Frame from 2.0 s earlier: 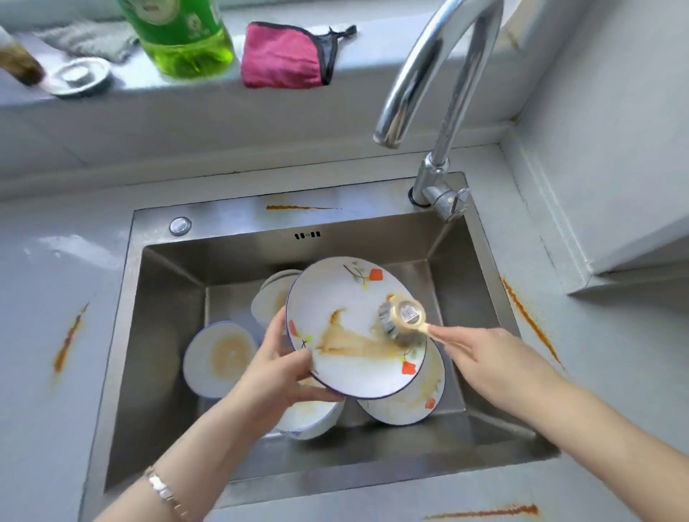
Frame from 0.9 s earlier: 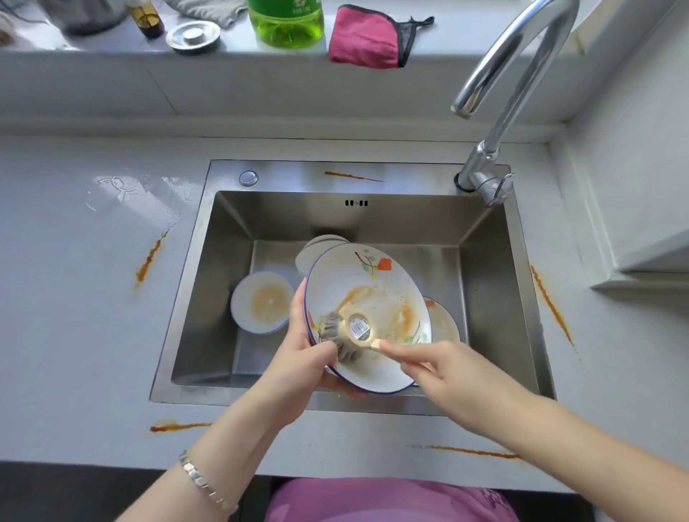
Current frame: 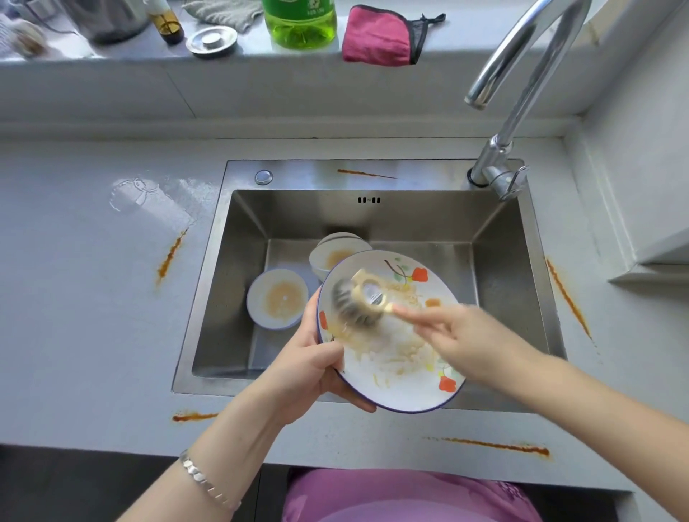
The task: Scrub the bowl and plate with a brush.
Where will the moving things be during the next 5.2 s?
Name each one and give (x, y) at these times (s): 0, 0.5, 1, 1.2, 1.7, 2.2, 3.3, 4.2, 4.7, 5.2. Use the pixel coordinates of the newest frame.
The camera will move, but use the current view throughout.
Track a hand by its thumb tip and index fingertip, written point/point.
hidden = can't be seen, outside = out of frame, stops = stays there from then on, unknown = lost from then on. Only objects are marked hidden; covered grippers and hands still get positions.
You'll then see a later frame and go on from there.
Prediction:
white floral plate with blue rim: (390, 332) (393, 317) (364, 295) (365, 299) (353, 300) (395, 337) (377, 314) (414, 314) (433, 300) (380, 298)
wooden-handled dish brush: (366, 296) (353, 303) (361, 321) (379, 309) (401, 324) (353, 283) (344, 306) (479, 264) (486, 243) (433, 249)
left hand: (349, 364)/(353, 281) (353, 350)/(360, 281) (340, 333)/(323, 257) (345, 338)/(327, 261) (326, 336)/(316, 254) (349, 364)/(363, 292) (343, 351)/(333, 272) (359, 304)/(351, 271) (397, 322)/(417, 284) (380, 305)/(377, 257)
right hand: (412, 319)/(381, 301) (399, 326)/(366, 310) (407, 347)/(376, 331) (419, 334)/(388, 318) (437, 345)/(408, 335) (397, 296)/(363, 278) (381, 335)/(356, 315) (466, 319)/(472, 317) (498, 259)/(482, 261) (460, 287)/(445, 257)

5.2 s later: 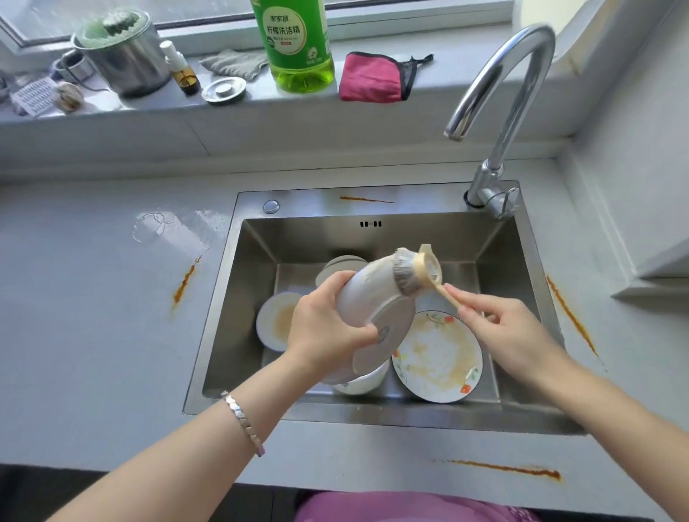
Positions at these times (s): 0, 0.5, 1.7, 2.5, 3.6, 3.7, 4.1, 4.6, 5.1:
white floral plate with blue rim: (375, 317) (371, 319) (395, 330) (349, 308) (360, 332) (362, 333) (363, 329) (351, 308) (325, 297)
wooden-handled dish brush: (422, 269) (388, 283) (415, 239) (401, 270) (390, 277) (422, 288) (400, 270) (419, 293) (372, 333)
left hand: (375, 324)/(370, 278) (364, 322)/(358, 282) (379, 327)/(372, 302) (358, 308)/(331, 298) (357, 332)/(342, 319) (361, 330)/(345, 317) (358, 324)/(344, 309) (337, 292)/(322, 283) (320, 287)/(268, 262)
right hand: (451, 304)/(433, 276) (430, 329)/(408, 301) (432, 315)/(430, 251) (428, 309)/(409, 283) (434, 316)/(421, 285) (444, 314)/(430, 290) (438, 312)/(427, 282) (447, 331)/(434, 309) (401, 370)/(385, 340)

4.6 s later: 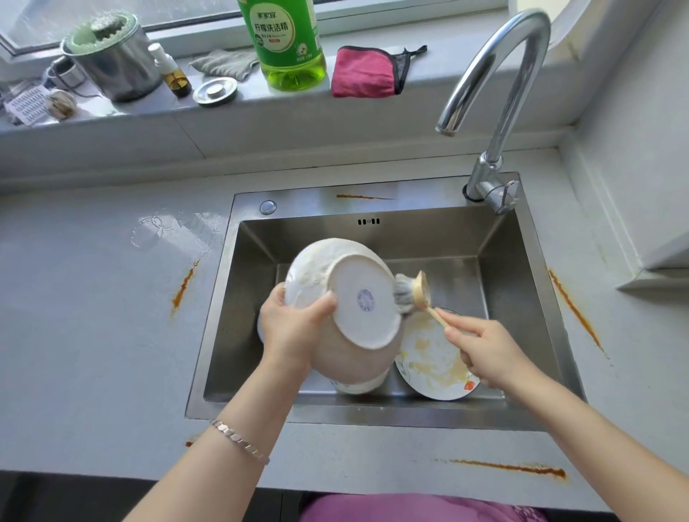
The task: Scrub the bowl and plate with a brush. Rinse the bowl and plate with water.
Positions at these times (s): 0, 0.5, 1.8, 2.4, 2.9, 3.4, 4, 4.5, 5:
white floral plate with blue rim: (347, 310) (321, 299) (350, 346) (340, 345) (354, 357) (350, 357) (360, 294) (372, 250) (383, 250)
wooden-handled dish brush: (417, 292) (369, 334) (390, 320) (375, 350) (380, 300) (361, 317) (460, 243) (463, 170) (486, 159)
left hand: (332, 294)/(316, 285) (316, 289)/(263, 265) (341, 330)/(314, 292) (328, 332)/(302, 297) (348, 350)/(332, 297) (345, 349)/(331, 297) (359, 282)/(342, 237) (372, 238)/(360, 196) (383, 238)/(368, 196)
right hand: (446, 330)/(432, 308) (399, 371)/(382, 341) (419, 354)/(398, 328) (418, 383)/(395, 358) (412, 333)/(394, 308) (399, 356)/(377, 327) (499, 272)/(486, 260) (503, 192)/(495, 191) (527, 185)/(523, 187)

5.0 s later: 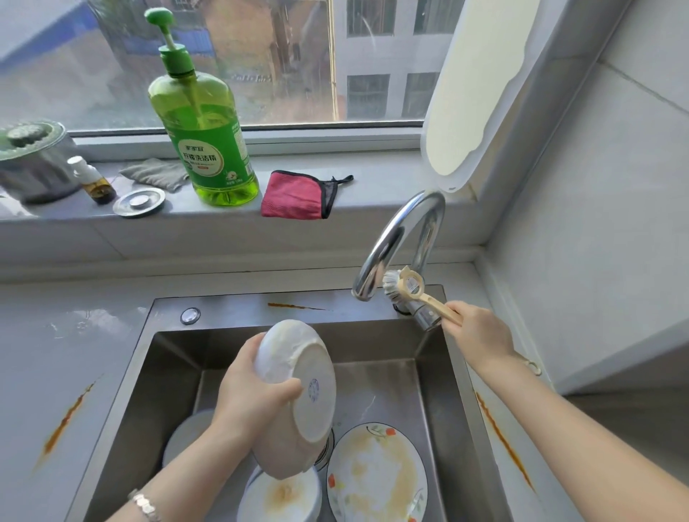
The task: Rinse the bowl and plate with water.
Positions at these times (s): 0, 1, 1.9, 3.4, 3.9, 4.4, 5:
white floral plate with blue rim: (296, 398) (233, 464) (219, 473) (235, 455) (237, 462) (282, 469) (305, 442)
wooden-handled dish brush: (407, 284) (325, 385) (333, 370) (334, 368) (353, 380) (427, 416) (505, 358)
left hand: (297, 382)/(283, 333) (236, 445)/(216, 389) (224, 452)/(201, 401) (237, 439)/(220, 389) (240, 445)/(222, 390) (286, 448)/(267, 392) (302, 431)/(284, 381)
right hand: (444, 313)/(441, 313) (346, 425)/(339, 420) (319, 374)/(323, 361) (306, 387)/(318, 359) (334, 400)/(338, 360) (422, 422)/(423, 403) (453, 377)/(472, 354)

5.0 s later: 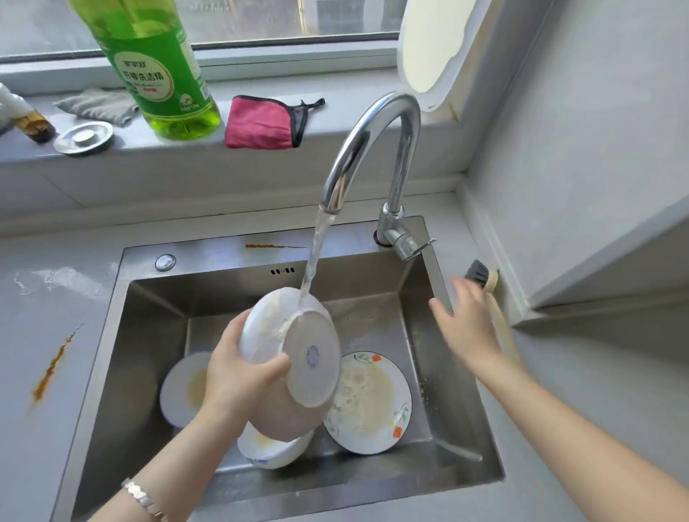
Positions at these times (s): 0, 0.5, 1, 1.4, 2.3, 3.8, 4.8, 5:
white floral plate with blue rim: (292, 363) (341, 347) (305, 342) (311, 330) (307, 364) (296, 361) (304, 345) (320, 342)
left hand: (288, 354)/(267, 310) (315, 348)/(297, 320) (264, 336)/(254, 330) (292, 336)/(260, 326) (245, 341)/(261, 337) (234, 326)/(251, 319) (240, 325)/(251, 322) (271, 361)/(277, 350)
right hand: (434, 298)/(452, 277) (377, 326)/(382, 318) (329, 318)/(340, 305) (326, 316)/(343, 290) (317, 424)/(311, 389) (350, 356)/(337, 354) (357, 338)/(335, 331) (364, 300)/(351, 282)

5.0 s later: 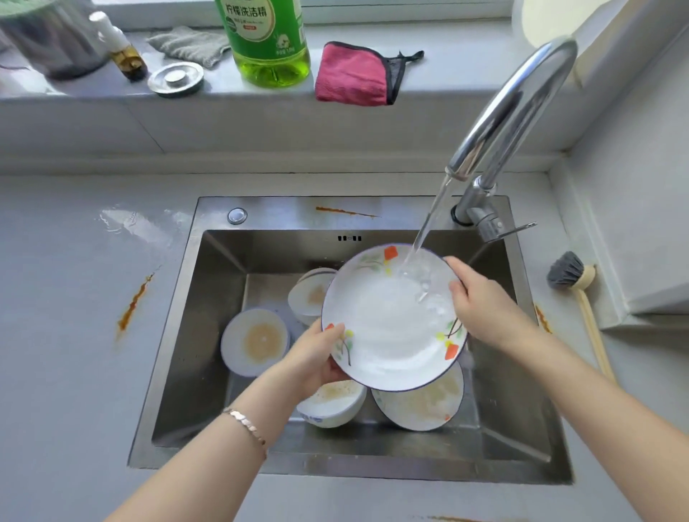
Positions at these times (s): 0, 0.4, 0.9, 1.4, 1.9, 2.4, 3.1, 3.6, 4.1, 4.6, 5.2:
white floral plate with blue rim: (394, 316) (354, 316) (401, 309) (413, 261) (363, 260) (376, 341) (350, 322) (343, 351) (415, 359) (428, 369) (445, 383)
white plate with orange flowers: (421, 398) (421, 398) (421, 398) (421, 398) (421, 398) (421, 398) (416, 368) (444, 361) (593, 359) (592, 354) (442, 304)
left hand: (343, 327)/(347, 317) (312, 326)/(311, 296) (316, 270)/(321, 272) (359, 250)/(353, 251) (297, 252)/(321, 280) (342, 352)/(345, 336) (320, 325)/(330, 316) (316, 350)/(325, 339) (390, 366)/(389, 354) (408, 381)/(390, 356) (333, 279)/(346, 279)
right hand: (449, 280)/(433, 259) (380, 397)/(368, 340) (428, 304)/(425, 294) (474, 282)/(448, 259) (373, 261)/(374, 251) (439, 377)/(430, 371) (455, 372)/(450, 372) (466, 354)/(463, 350) (624, 373)/(618, 352) (589, 365)/(586, 351) (469, 312)/(456, 295)

